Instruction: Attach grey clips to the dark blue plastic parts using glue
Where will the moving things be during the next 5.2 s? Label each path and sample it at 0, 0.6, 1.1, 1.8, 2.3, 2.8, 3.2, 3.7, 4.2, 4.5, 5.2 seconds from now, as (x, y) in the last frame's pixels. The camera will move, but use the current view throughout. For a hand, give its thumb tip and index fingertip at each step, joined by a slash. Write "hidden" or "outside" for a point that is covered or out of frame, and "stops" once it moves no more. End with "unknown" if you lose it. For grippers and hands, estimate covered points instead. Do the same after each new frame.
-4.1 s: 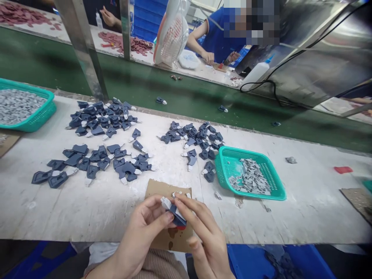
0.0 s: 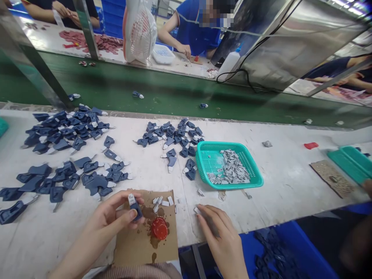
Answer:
dark blue plastic part with pale tip: (135, 208) (136, 220) (135, 230) (140, 231) (137, 230) (136, 229) (142, 222) (150, 183) (123, 88) (119, 87) (100, 81)
dark blue plastic part with pale tip: (203, 105) (203, 105) (203, 105) (203, 105) (203, 105) (203, 105) (203, 105) (203, 105) (203, 105) (203, 105) (151, 83)
small grey clip: (196, 209) (179, 223) (160, 230) (149, 233) (147, 232) (150, 228) (153, 225) (161, 186) hidden hidden hidden
left hand: (139, 203)/(141, 198) (137, 215)/(139, 215) (136, 227)/(140, 223) (143, 231)/(145, 224) (142, 230)/(141, 224) (145, 229)/(143, 224) (149, 222)/(148, 217) (160, 183)/(158, 177) (128, 94)/(125, 93) (133, 94)/(131, 92) (145, 98)/(142, 95)
right hand: (201, 216)/(198, 207) (184, 225)/(181, 224) (165, 229)/(161, 237) (152, 234)/(151, 238) (150, 233)/(148, 234) (143, 218)/(134, 210) (154, 205)/(139, 205) (181, 181)/(164, 175) (229, 188)/(223, 182) (230, 170)/(222, 168) (225, 170)/(219, 170)

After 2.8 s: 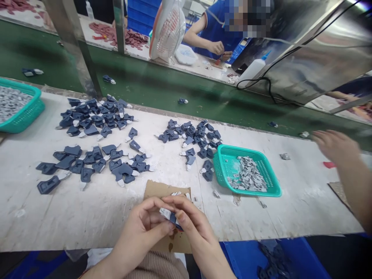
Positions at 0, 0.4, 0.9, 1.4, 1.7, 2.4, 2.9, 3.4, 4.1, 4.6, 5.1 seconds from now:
dark blue plastic part with pale tip: (171, 218) (177, 212) (199, 175) (161, 84) (162, 82) (168, 74) stops
dark blue plastic part with pale tip: (183, 102) (183, 102) (183, 102) (183, 102) (183, 102) (181, 91) (201, 137) (181, 195) (166, 200) (167, 202) (165, 210)
small grey clip: (181, 219) (183, 217) (193, 182) hidden hidden hidden hidden hidden hidden hidden hidden
small grey clip: hidden hidden hidden hidden hidden hidden (256, 191) (235, 218) (234, 220) (234, 219) (201, 227)
left hand: (178, 219)/(173, 214) (182, 213)/(177, 209) (193, 178)/(188, 173) (154, 90)/(151, 89) (159, 91)/(156, 88) (176, 95)/(171, 93) (188, 137)/(181, 131) (176, 193)/(169, 182) (161, 198)/(152, 186) (163, 201)/(156, 190) (165, 206)/(159, 201)
right hand: (178, 209)/(164, 200) (185, 198)/(166, 196) (215, 180)/(193, 172) (253, 194)/(245, 188) (251, 177)/(242, 174) (244, 177)/(238, 175) (257, 190)/(255, 189) (236, 221)/(236, 218) (241, 226)/(236, 226) (239, 224)/(234, 221) (208, 229)/(205, 231)

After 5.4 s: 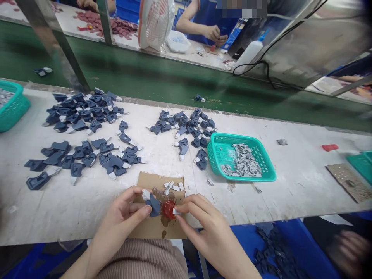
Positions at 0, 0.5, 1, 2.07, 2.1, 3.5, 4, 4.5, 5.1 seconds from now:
dark blue plastic part with pale tip: (152, 203) (148, 204) (153, 204) (143, 198) (144, 198) (147, 114) hidden hidden (100, 51)
dark blue plastic part with pale tip: (199, 98) (199, 98) (199, 98) (199, 98) (199, 98) (199, 98) (199, 98) (152, 57) (161, 130)
small grey clip: (176, 211) (175, 209) (172, 209) (164, 205) (164, 205) (149, 125) hidden hidden hidden
left hand: (152, 203)/(152, 196) (151, 201)/(154, 196) (159, 201)/(153, 200) (158, 200)/(154, 196) (159, 200)/(154, 196) (149, 112)/(148, 120) (130, 79)/(128, 74) (141, 81)/(138, 79) (165, 134)/(159, 127)
right hand: (181, 213)/(177, 217) (180, 212)/(176, 215) (175, 211)/(176, 214) (172, 196)/(165, 192) (174, 193)/(165, 189) unknown

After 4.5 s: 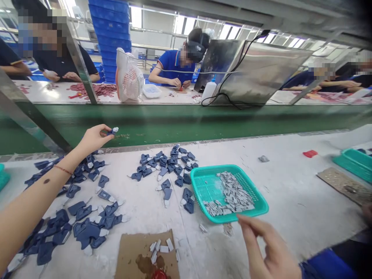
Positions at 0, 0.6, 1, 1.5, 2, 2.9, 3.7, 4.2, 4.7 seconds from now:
dark blue plastic part with pale tip: (111, 132) (115, 204) (117, 251) (110, 273) outside outside outside outside outside
small grey clip: hidden hidden (214, 198) (213, 196) outside outside outside outside outside
left hand: (114, 137)/(113, 135) (126, 199)/(127, 185) (119, 238)/(125, 223) (114, 260)/(122, 248) (117, 277)/(122, 267) outside outside outside outside
right hand: (241, 224)/(235, 218) (216, 199)/(216, 203) (216, 199)/(215, 201) (213, 198)/(213, 199) outside outside outside (134, 271)/(127, 268) outside/(119, 277)

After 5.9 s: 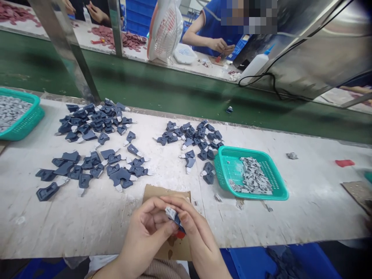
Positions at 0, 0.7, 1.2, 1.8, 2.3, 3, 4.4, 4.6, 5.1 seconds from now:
dark blue plastic part with pale tip: (175, 219) (197, 127) (160, 90) (153, 90) stops
dark blue plastic part with pale tip: (229, 109) (229, 109) (229, 109) (229, 109) (220, 96) (274, 91) (160, 231) (161, 231) (175, 233)
small grey clip: hidden hidden hidden (251, 168) (228, 212) (229, 215) (183, 231) (183, 230) (189, 229)
left hand: (180, 218)/(173, 215) (164, 134)/(162, 129) (150, 101)/(150, 98) (177, 104)/(175, 101) (205, 111)/(206, 105) (195, 105)/(197, 103) (158, 229)/(159, 224) (160, 231)/(161, 224) (176, 233)/(176, 226)
right hand: (180, 209)/(164, 199) (262, 177)/(252, 174) (252, 169)/(246, 168) (256, 171)/(249, 170) (231, 212)/(224, 212) (231, 217)/(227, 214) (188, 232)/(184, 239) (188, 232)/(184, 237) (193, 232)/(191, 231)

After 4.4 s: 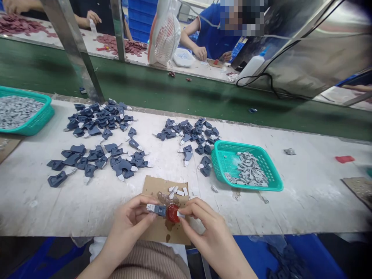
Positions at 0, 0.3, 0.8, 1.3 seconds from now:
dark blue plastic part with pale tip: (158, 209) (158, 210) (171, 210) (169, 206)
left hand: (157, 210)/(157, 206) (158, 212)/(159, 206) (172, 212)/(172, 206) (170, 210)/(172, 203)
right hand: (184, 214)/(180, 220) (184, 213)/(180, 218) (187, 208)/(185, 209) (179, 208)/(177, 210)

